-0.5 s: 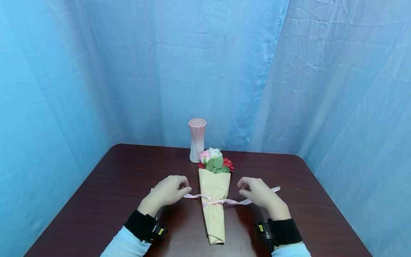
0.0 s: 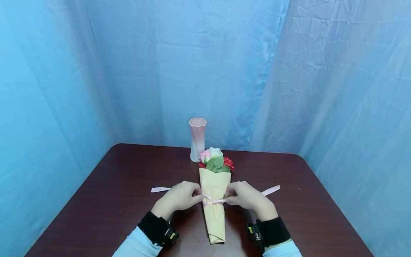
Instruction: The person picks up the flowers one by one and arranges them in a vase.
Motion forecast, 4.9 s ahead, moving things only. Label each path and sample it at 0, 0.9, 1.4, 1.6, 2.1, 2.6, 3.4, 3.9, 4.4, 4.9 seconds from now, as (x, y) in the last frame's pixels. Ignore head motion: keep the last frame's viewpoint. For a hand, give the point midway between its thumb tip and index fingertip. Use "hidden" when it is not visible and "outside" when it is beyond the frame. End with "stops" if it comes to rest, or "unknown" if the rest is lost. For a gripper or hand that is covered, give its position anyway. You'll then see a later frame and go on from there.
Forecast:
pink ribbon: (213, 202) (213, 202) (213, 203) (213, 201) (213, 200) (213, 200) (214, 202) (213, 201) (215, 201) (215, 192)
left hand: (202, 198) (208, 203) (210, 204) (209, 203) (207, 201) (210, 202) (210, 200) (208, 201) (207, 197) (205, 193)
right hand: (227, 199) (220, 203) (218, 203) (221, 202) (220, 201) (218, 202) (219, 201) (221, 202) (224, 202) (228, 197)

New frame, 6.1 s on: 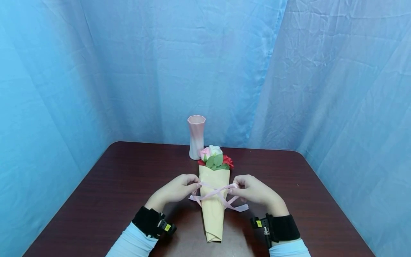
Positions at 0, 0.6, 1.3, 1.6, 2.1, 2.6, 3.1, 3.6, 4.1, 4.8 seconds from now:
pink ribbon: (216, 191) (215, 196) (210, 197) (211, 205) (198, 205) stops
left hand: (200, 187) (199, 188) (188, 193) (183, 194) (170, 195) (157, 188) (146, 187) (136, 185) (130, 189) (131, 181)
right hand: (234, 192) (238, 193) (244, 196) (250, 197) (258, 197) (267, 196) (275, 196) (284, 195) (294, 194) (302, 186)

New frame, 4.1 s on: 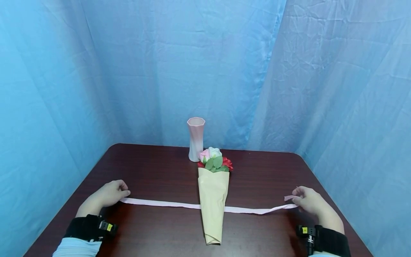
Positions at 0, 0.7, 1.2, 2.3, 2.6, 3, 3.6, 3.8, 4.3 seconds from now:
left hand: (130, 191) (131, 183) (149, 168) (188, 171) (192, 173) (196, 177) (200, 178) stops
right hand: (293, 196) (301, 188) (284, 173) (234, 178) (229, 182) (226, 190) (223, 198) (223, 199) (220, 200)

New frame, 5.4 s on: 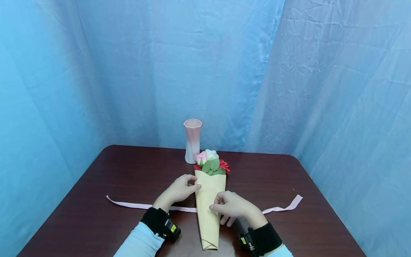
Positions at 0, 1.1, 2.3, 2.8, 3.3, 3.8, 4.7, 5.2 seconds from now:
left hand: (200, 182) (200, 180) (200, 179) (199, 177) (194, 181) (194, 182) (188, 178) (182, 178)

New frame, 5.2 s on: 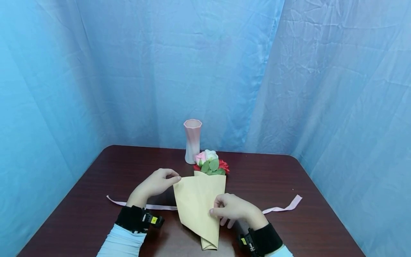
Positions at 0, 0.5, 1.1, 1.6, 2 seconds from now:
left hand: (182, 178) (182, 178) (189, 179) (198, 181) unknown
right hand: (215, 211) (216, 210) (224, 198) (228, 192) unknown

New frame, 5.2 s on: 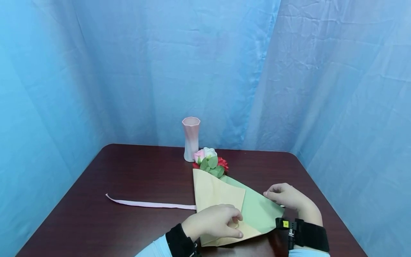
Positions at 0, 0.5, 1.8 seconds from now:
left hand: (242, 228) (240, 228) (222, 182)
right hand: (267, 196) (270, 204) (262, 166)

